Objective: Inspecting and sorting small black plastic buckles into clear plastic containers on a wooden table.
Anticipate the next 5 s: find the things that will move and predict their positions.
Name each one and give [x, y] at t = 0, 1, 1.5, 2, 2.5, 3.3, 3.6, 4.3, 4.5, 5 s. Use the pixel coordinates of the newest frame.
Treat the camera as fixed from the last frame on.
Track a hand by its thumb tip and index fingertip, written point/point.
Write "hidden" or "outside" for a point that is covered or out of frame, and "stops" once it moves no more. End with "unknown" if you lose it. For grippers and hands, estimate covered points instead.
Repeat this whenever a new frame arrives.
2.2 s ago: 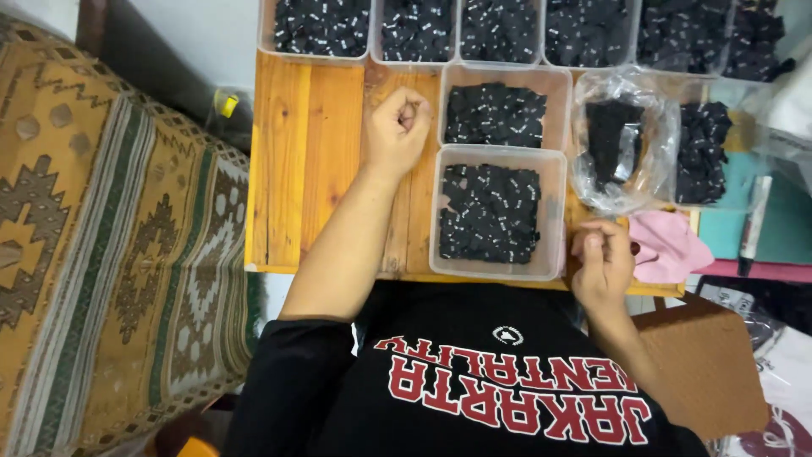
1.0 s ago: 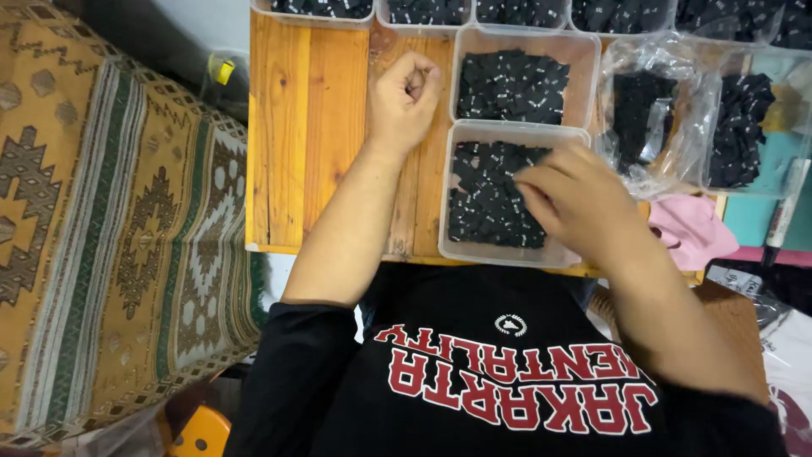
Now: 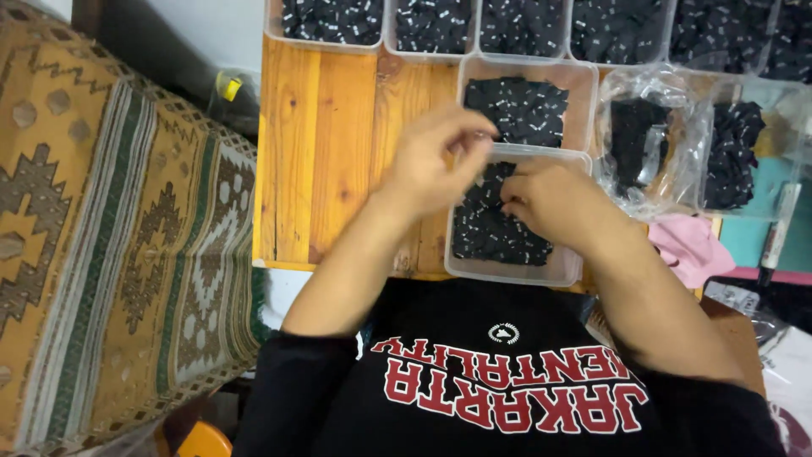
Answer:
bunch of small black tags: hidden [524, 191] [527, 191] [499, 184] [469, 136] [466, 150] [470, 158] [472, 168] stops
left hand: [490, 141]/[496, 132] [518, 196]/[527, 176] [515, 192]/[524, 181] [498, 172]/[521, 158] [434, 135]/[471, 104] [438, 148]/[474, 125] [445, 155]/[481, 134] [453, 158]/[484, 143] stops
right hand: [508, 210]/[513, 204] [533, 207]/[528, 176] [541, 202]/[540, 149] [535, 174]/[541, 132] [529, 182]/[515, 170] [522, 257]/[520, 230] [509, 228]/[517, 229] [521, 223]/[502, 225] [512, 244]/[467, 242] [509, 242]/[488, 246]

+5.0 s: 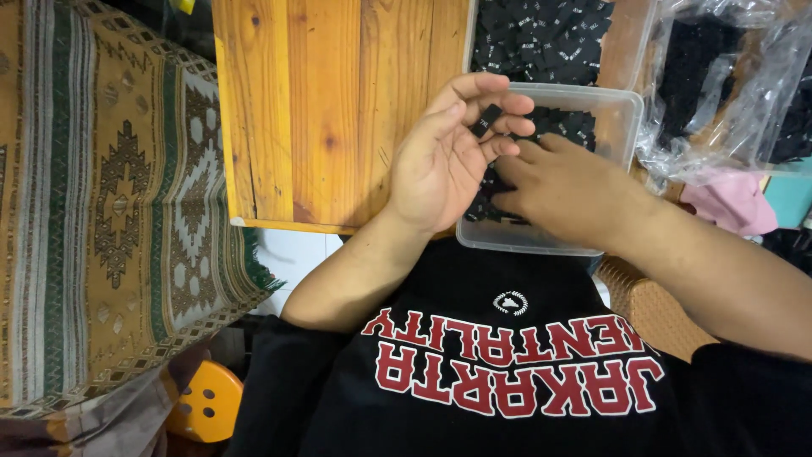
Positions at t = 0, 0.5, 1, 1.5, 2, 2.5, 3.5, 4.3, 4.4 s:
bunch of small black tags: [486, 121] [484, 119] [477, 124] [499, 152] [469, 126] [466, 125] [469, 131] [479, 141] [478, 141]
left hand: [462, 110]/[502, 87] [462, 110]/[498, 87] [462, 114]/[496, 101] [484, 141]/[526, 111] [448, 126]/[484, 82] [441, 120]/[481, 80] [447, 122]/[490, 91] [458, 132]/[502, 106] [457, 132]/[500, 106]
right hand: [526, 204]/[500, 208] [510, 169]/[508, 178] [516, 181]/[521, 182] [524, 153]/[523, 153] [502, 200]/[502, 199] [507, 208]/[513, 200] [513, 200]/[506, 197] [535, 205]/[520, 178] [532, 205]/[528, 193]

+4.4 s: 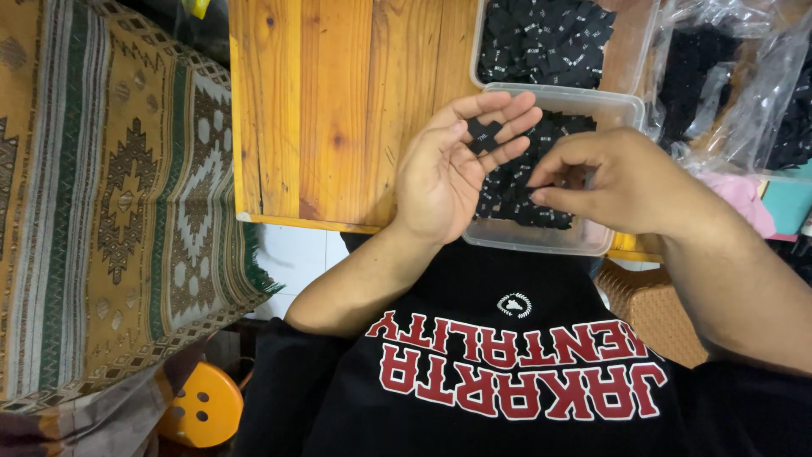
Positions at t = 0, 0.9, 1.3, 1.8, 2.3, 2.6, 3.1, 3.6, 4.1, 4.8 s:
bunch of small black tags: [483, 136] [501, 162] [496, 157] [493, 153] [492, 152] [491, 156] [495, 162] [495, 161] [509, 170] [484, 144]
left hand: [463, 127]/[506, 102] [480, 138]/[526, 118] [475, 142]/[518, 114] [472, 142]/[515, 108] [468, 135]/[515, 108] [469, 139]/[518, 112] [494, 153]/[523, 133] [525, 170]/[535, 148] [508, 153]/[541, 136] [468, 131]/[503, 104]
right hand: [534, 202]/[530, 190] [529, 161]/[523, 152] [554, 149]/[556, 136] [540, 219]/[543, 199] [536, 201]/[540, 202] [543, 198]/[551, 197] [539, 193]/[552, 192] [556, 175]/[555, 175] [532, 194]/[546, 188] [556, 195]/[555, 186]

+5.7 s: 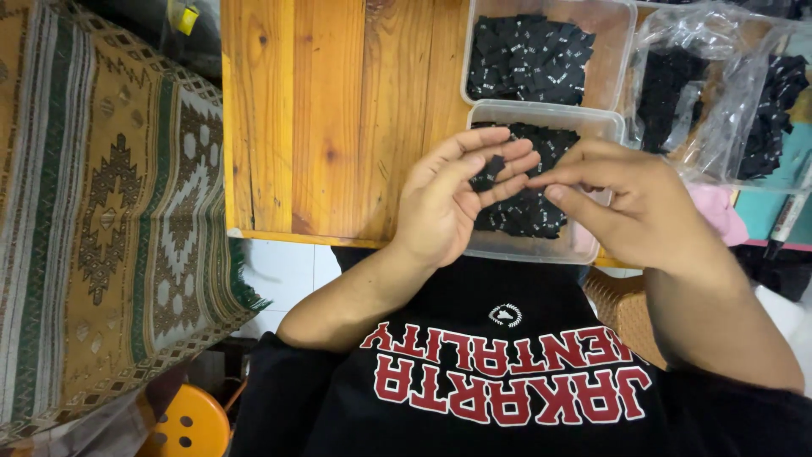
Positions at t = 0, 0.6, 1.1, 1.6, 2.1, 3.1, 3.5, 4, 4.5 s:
bunch of small black tags: [488, 171] [483, 176] [464, 154] [467, 161] [470, 159] [467, 156] [467, 157] [473, 161] [490, 165]
left hand: [485, 158]/[508, 138] [520, 174]/[524, 142] [465, 143]/[470, 137] [468, 150]/[485, 131] [469, 143]/[482, 124] [467, 133]/[480, 121] [466, 133]/[479, 121] [472, 149]/[487, 133] [507, 160]/[517, 133]
right hand: [550, 193]/[531, 182] [533, 187]/[534, 139] [517, 191]/[505, 174] [503, 223]/[508, 220] [491, 209]/[496, 199] [483, 208]/[493, 198] [483, 203]/[493, 192] [521, 197]/[526, 191] [512, 190]/[507, 166]

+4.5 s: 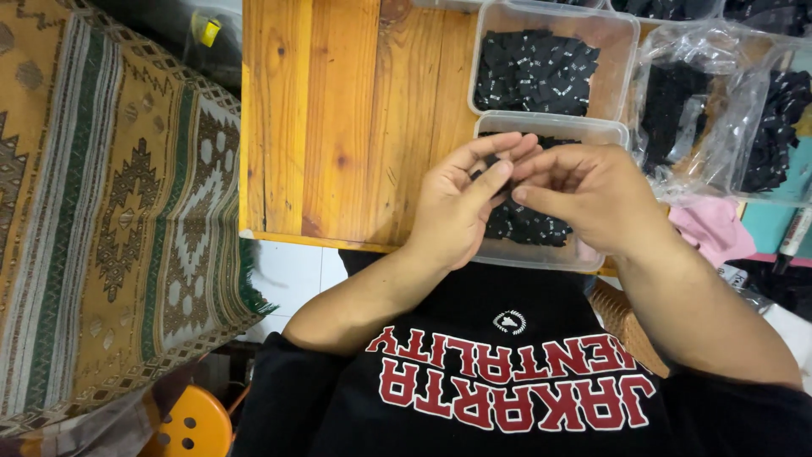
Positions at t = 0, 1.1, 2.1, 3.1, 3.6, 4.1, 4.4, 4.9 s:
bunch of small black tags: [492, 171] [465, 161] [482, 179] [460, 154] [460, 154] [472, 171] [478, 180] [439, 145]
left hand: [509, 166]/[519, 141] [455, 150]/[480, 129] [474, 165]/[505, 144] [447, 143]/[476, 117] [446, 145]/[474, 119] [457, 157]/[495, 133] [464, 166]/[499, 143] [421, 138]/[450, 107]
right hand: [514, 196]/[510, 173] [490, 203]/[492, 196] [501, 183]/[507, 178] [487, 203]/[488, 193] [501, 197]/[497, 198] [498, 185]/[503, 184] [494, 172]/[496, 170] [502, 191]/[496, 174]

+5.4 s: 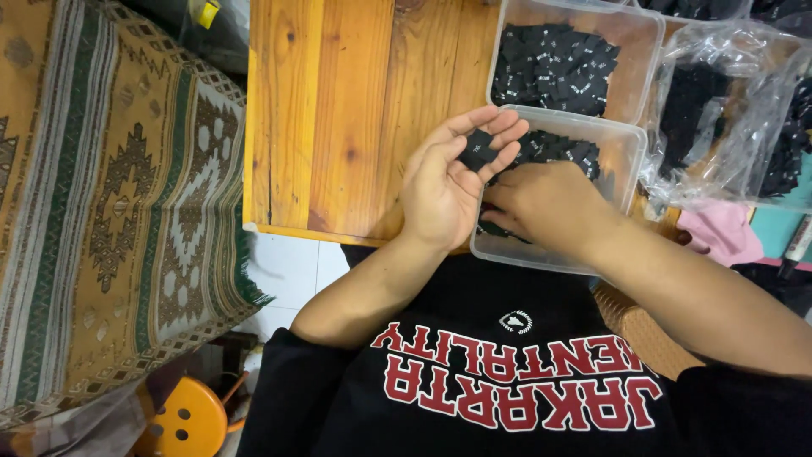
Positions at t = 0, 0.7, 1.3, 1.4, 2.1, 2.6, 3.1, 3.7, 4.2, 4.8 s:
bunch of small black tags: [477, 150] [477, 157] [485, 163] [474, 155] [462, 145] [465, 145] [458, 141] stops
left hand: [463, 141]/[494, 113] [460, 147]/[499, 121] [464, 146]/[506, 127] [450, 140]/[493, 118] [438, 134]/[477, 106] [440, 136]/[479, 108] [435, 130]/[473, 102] [437, 134]/[479, 113] [435, 135]/[476, 114] [431, 132]/[473, 110]
right hand: [492, 217]/[499, 201] [513, 195]/[521, 199] [516, 165]/[512, 157] [539, 157]/[539, 148] [525, 236]/[525, 221] [504, 201]/[498, 191] [519, 183]/[532, 185] [549, 237]/[528, 187] [538, 206]/[515, 188] [560, 203]/[527, 179]

